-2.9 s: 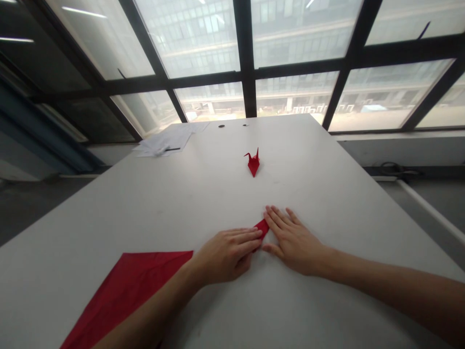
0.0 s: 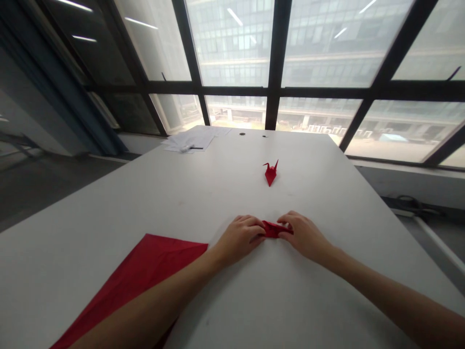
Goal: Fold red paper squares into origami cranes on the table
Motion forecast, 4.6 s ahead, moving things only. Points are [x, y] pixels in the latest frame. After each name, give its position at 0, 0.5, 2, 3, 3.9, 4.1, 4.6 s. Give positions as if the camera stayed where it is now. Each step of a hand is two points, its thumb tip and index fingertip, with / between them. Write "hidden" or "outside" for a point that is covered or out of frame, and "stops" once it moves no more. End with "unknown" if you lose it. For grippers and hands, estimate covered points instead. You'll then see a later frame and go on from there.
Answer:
red origami paper crane: [272, 230] [263, 205] [266, 187] [267, 190] [270, 187] [270, 188] [267, 189]
left hand: [264, 238]/[267, 237] [252, 214]/[246, 200] [265, 193]/[259, 188] [263, 195]/[264, 194] [258, 197]/[263, 189] [257, 195]/[256, 184] [261, 197]/[264, 194]
right hand: [281, 232]/[276, 225] [266, 214]/[266, 204] [268, 187]/[268, 190] [267, 190]/[267, 188] [270, 188]/[270, 187] [270, 188]/[269, 186] [267, 191]/[266, 188]

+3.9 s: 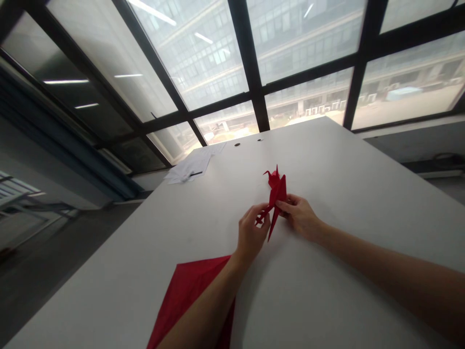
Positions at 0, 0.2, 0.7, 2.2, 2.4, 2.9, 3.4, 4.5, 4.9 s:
red origami paper crane: [278, 201] [278, 202] [274, 205] [274, 210] [271, 209] [262, 206] [262, 206] [256, 205] [258, 204]
left hand: [267, 215]/[269, 206] [265, 213]/[260, 203] [269, 216]/[272, 212] [272, 215]/[268, 205] [269, 213]/[261, 199] [262, 208]/[263, 213] [265, 209]/[264, 210] [263, 209]/[260, 207] [264, 210]/[260, 206]
right hand: [277, 202]/[277, 199] [276, 202]/[276, 199] [274, 207]/[272, 203] [271, 212]/[266, 210] [271, 210]/[268, 208] [270, 211]/[273, 215] [270, 215]/[274, 215] stops

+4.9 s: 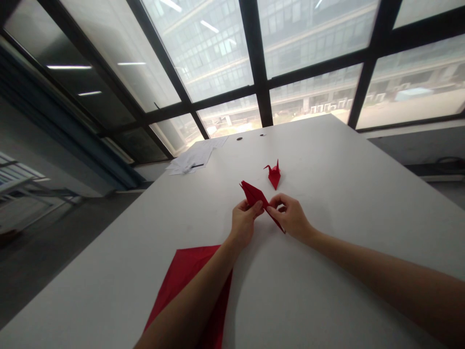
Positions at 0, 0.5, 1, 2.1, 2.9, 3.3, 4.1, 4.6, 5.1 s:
red origami paper crane: [256, 197] [258, 198] [258, 197] [264, 201] [266, 205] [264, 203] [268, 207] [270, 214] [271, 218]
left hand: [263, 202]/[258, 198] [261, 203]/[257, 199] [262, 202]/[258, 200] [270, 210]/[270, 207] [273, 218]/[273, 215] [272, 215]/[271, 212] [272, 208]/[271, 214] [272, 209]/[268, 219] [271, 210]/[269, 220]
right hand: [267, 207]/[269, 208] [267, 208]/[269, 208] [267, 211]/[267, 209] [277, 203]/[276, 203] [271, 200]/[273, 190] [269, 210]/[273, 212] [271, 203]/[273, 209] stops

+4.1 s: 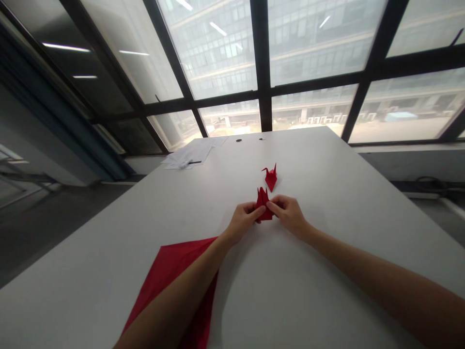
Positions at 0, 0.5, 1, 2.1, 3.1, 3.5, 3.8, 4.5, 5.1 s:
red origami paper crane: [264, 207] [264, 213] [265, 217] [263, 212] stops
left hand: [267, 208]/[266, 214] [267, 208]/[262, 218] [267, 210]/[263, 219] [257, 204]/[256, 196] [259, 205]/[258, 199] [259, 208]/[257, 206] [259, 207]/[257, 205] [258, 204]/[260, 206] [260, 208]/[256, 208]
right hand: [266, 203]/[268, 209] [265, 204]/[267, 210] [266, 202]/[270, 210] [262, 213]/[263, 216] [263, 210]/[260, 210] stops

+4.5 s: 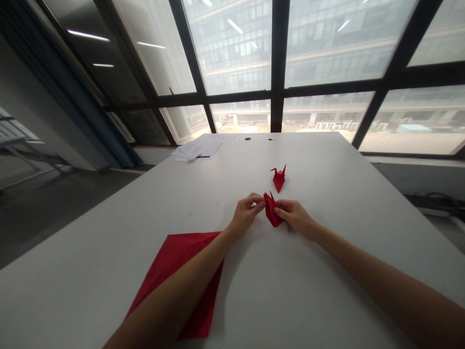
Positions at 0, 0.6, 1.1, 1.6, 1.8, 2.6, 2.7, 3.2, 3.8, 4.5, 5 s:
red origami paper crane: [272, 210] [272, 212] [273, 211] [273, 208] [273, 208] [273, 209] [273, 210] [270, 208] [273, 202] [271, 198] [269, 198]
right hand: [272, 210]/[268, 209] [270, 212]/[266, 212] [272, 210]/[268, 209] [273, 208]/[271, 207] [272, 208]/[271, 208] [272, 208]/[271, 209] [272, 208]/[272, 211] [272, 208]/[270, 211] [276, 203]/[274, 206] [276, 204]/[279, 204] [275, 204]/[277, 201]

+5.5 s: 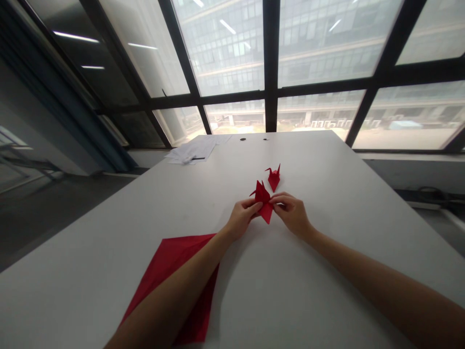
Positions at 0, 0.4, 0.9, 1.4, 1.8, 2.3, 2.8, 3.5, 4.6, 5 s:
red origami paper crane: [264, 202] [264, 202] [265, 202] [266, 203] [266, 205] [266, 207] [265, 209] [266, 209] [284, 192] [296, 186]
left hand: [264, 203]/[266, 202] [263, 203]/[260, 194] [265, 207]/[255, 195] [266, 207]/[266, 201] [266, 205]/[266, 202] [267, 206]/[268, 205] [264, 204]/[263, 207] [267, 204]/[267, 203] [247, 193]/[252, 190] [247, 194]/[253, 193]
right hand: [273, 204]/[270, 204] [270, 204]/[272, 201] [270, 205]/[273, 197] [270, 207]/[268, 197] [269, 204]/[270, 202] [268, 205]/[267, 206] [268, 204]/[269, 208] [269, 204]/[271, 209] [291, 182]/[291, 183] [301, 178]/[301, 179]

